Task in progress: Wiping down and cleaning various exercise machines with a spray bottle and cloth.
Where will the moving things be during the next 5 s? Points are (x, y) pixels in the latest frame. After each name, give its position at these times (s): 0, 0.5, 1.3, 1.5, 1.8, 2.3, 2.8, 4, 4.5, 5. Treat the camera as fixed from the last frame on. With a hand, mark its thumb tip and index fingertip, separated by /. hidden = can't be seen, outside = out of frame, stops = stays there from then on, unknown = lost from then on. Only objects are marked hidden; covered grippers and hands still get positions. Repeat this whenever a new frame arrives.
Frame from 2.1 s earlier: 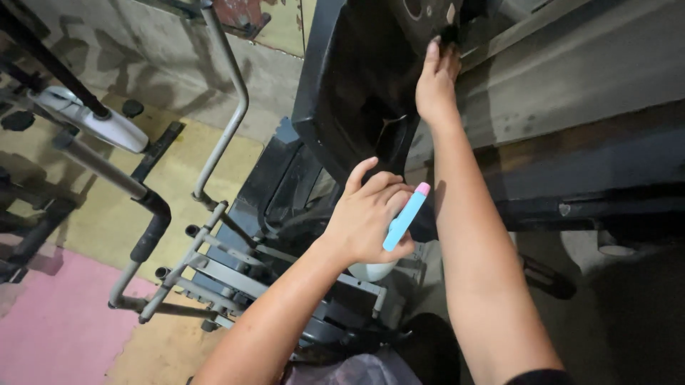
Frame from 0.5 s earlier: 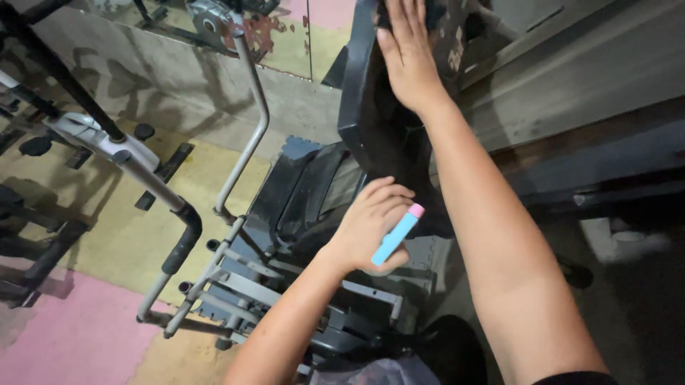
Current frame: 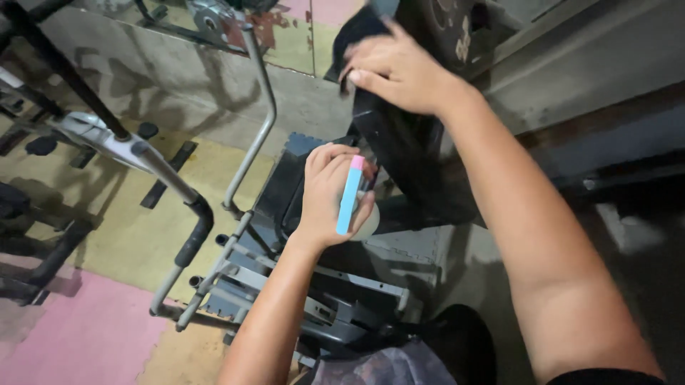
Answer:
spray bottle with blue and pink head: (355, 209) (331, 214) (397, 253) (383, 271) (365, 292) (309, 275) (281, 271) (226, 341) (140, 338) (131, 307)
black and brown cleaning cloth: (359, 37) (350, 61) (496, 201) (511, 210) (415, 236) (356, 193) (370, 192) (228, 298) (153, 298) (150, 276)
left hand: (370, 200)/(367, 175) (339, 207)/(339, 182) (405, 244)/(407, 222) (392, 262)/(397, 237) (379, 288)/(381, 258) (323, 271)/(322, 257) (293, 269)/(296, 252) (238, 325)/(224, 312) (157, 332)/(156, 312) (141, 305)/(136, 287)
right hand: (357, 79)/(349, 82) (350, 106)/(343, 100) (452, 224)/(469, 196) (488, 242)/(489, 213) (425, 254)/(418, 238) (347, 219)/(345, 192) (348, 214)/(359, 198) (233, 300)/(227, 289) (156, 309)/(152, 283) (155, 266)/(150, 270)

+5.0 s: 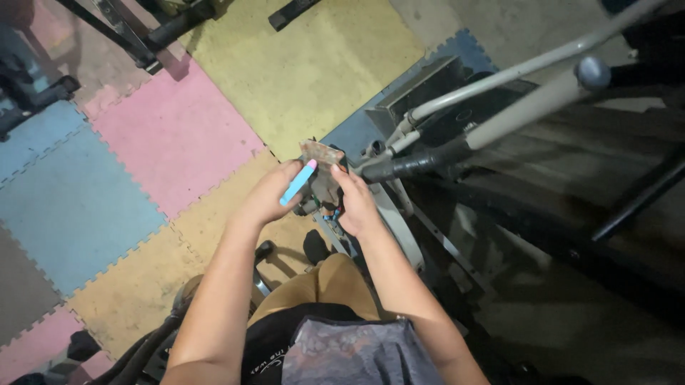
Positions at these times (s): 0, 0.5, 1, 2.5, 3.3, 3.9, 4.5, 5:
spray bottle with blue and pink head: (291, 192) (290, 179) (282, 167) (278, 52) outside outside outside outside
black and brown cleaning cloth: (324, 174) (318, 145) (314, 134) (324, 56) (409, 26) (479, 49) (525, 74) (618, 61)
left hand: (300, 196)/(303, 173) (298, 183)/(295, 167) (291, 169)/(293, 150) (281, 63)/(299, 60) (367, 13)/(398, 10) outside/(481, 1) outside/(545, 11) outside/(652, 6)
right hand: (337, 168)/(325, 165) (333, 135)/(315, 136) (336, 117)/(309, 122) (356, 65)/(330, 37) (435, 47)/(424, 16) (481, 72)/(477, 55) (518, 78)/(526, 90) (630, 45)/(654, 88)

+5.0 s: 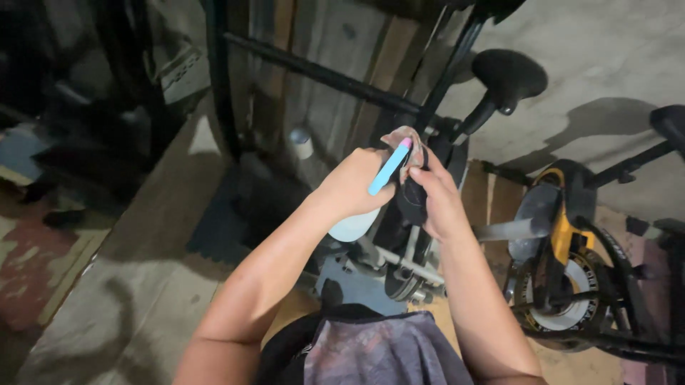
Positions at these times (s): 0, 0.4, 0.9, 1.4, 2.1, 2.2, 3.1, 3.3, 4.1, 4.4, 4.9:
spray bottle with blue and pink head: (371, 192) (400, 166) (352, 65) outside outside outside outside outside outside outside outside
black and brown cleaning cloth: (410, 171) (444, 132) (460, 48) outside outside outside outside outside outside outside outside
left hand: (391, 182)/(395, 176) (419, 158)/(422, 151) (372, 57)/(373, 27) outside outside outside outside outside outside outside outside
right hand: (414, 173)/(408, 142) (443, 152)/(447, 113) (480, 50)/(491, 8) outside outside outside outside outside outside outside outside

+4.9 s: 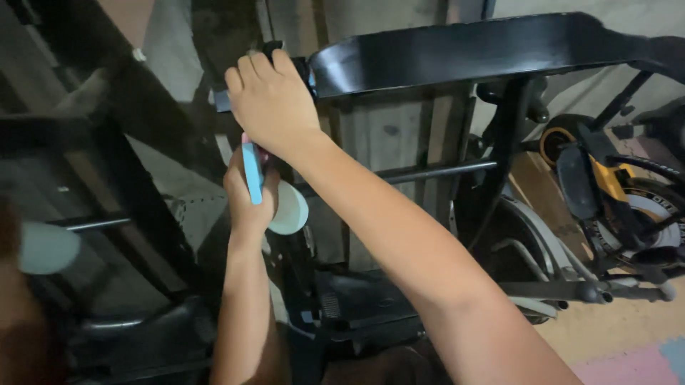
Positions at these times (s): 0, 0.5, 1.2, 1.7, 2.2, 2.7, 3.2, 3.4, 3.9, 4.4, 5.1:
spray bottle with blue and pink head: (269, 189) (301, 202) (332, 224) (334, 224) (331, 224) (315, 246) (303, 262) (303, 261) (342, 267) (414, 323) outside
black and brown cleaning cloth: (278, 62) (285, 97) (378, 170) (480, 159) (381, 172) (413, 169) (299, 179) (328, 181) (420, 193) (446, 303) outside
left hand: (272, 171)/(261, 142) (310, 190)/(309, 170) (341, 217)/(341, 204) (344, 219)/(342, 199) (340, 218)/(338, 200) (320, 238)/(317, 225) (306, 254)/(297, 236) (307, 253)/(303, 240) (350, 264)/(346, 242) (409, 326)/(423, 300) outside
right hand: (244, 94)/(247, 80) (273, 155)/(268, 140) (365, 189)/(368, 174) (466, 159)/(472, 157) (363, 188)/(365, 176) (399, 187)/(397, 171) (296, 209)/(286, 181) (330, 200)/(323, 180) (415, 213)/(414, 197) (432, 307)/(446, 309) outside

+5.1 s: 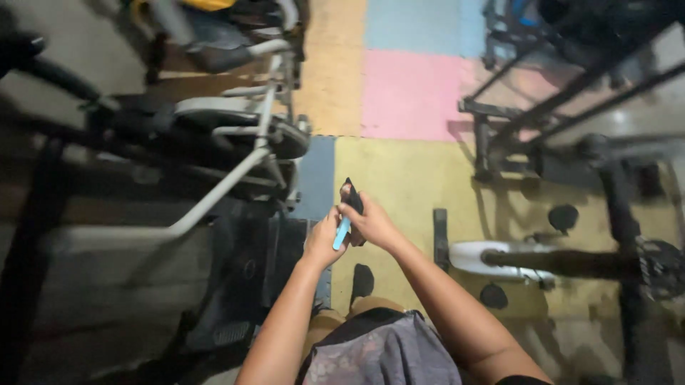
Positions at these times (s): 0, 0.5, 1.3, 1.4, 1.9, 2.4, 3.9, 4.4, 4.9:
spray bottle with blue and pink head: (339, 235) (403, 217) (418, 296) (420, 303) (496, 320) (550, 333) (620, 349) (631, 342) (656, 318)
black and brown cleaning cloth: (352, 201) (422, 197) (453, 297) (457, 306) (510, 312) (645, 360) (652, 316) (684, 332) outside
left hand: (343, 232)/(339, 211) (408, 225)/(413, 210) (420, 304)/(432, 294) (422, 310)/(431, 302) (490, 336)/(482, 321) (564, 363)/(573, 329) (620, 356)/(639, 337) (635, 348)/(644, 334) (657, 326)/(670, 306)
right hand: (343, 208)/(349, 206) (424, 192)/(415, 195) (460, 296)/(450, 284) (465, 306)/(457, 292) (509, 326)/(495, 321) (641, 363)/(614, 357) (656, 341)/(638, 335) outside/(679, 331) outside

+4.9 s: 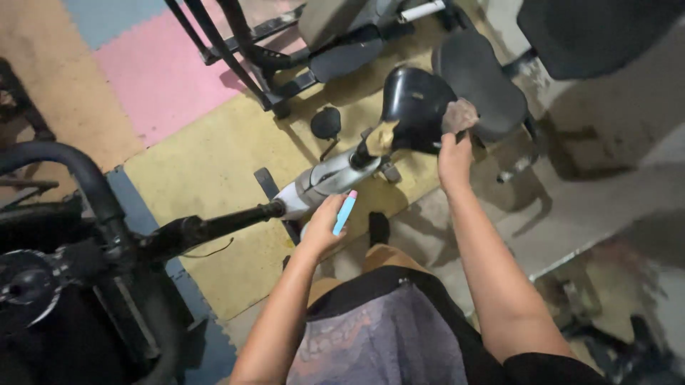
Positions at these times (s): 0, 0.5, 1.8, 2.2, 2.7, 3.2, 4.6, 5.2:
spray bottle with blue and pink head: (339, 219) (376, 182) (386, 172) (386, 170) (381, 169) (379, 167) (380, 173) (349, 205)
black and brown cleaning cloth: (458, 118) (418, 109) (434, 111) (399, 72) (454, 121) (403, 159) (401, 89) (339, 171)
left hand: (344, 226)/(348, 198) (382, 184)/(382, 154) (387, 178)/(389, 145) (389, 176)/(388, 147) (383, 175)/(385, 146) (379, 175)/(384, 144) (386, 171)/(385, 146) (357, 200)/(344, 177)
right hand: (443, 135)/(450, 127) (411, 136)/(407, 106) (419, 133)/(420, 102) (398, 73)/(395, 66) (458, 118)/(445, 122) (418, 146)/(416, 143) (397, 108)/(390, 92) (349, 170)/(349, 167)

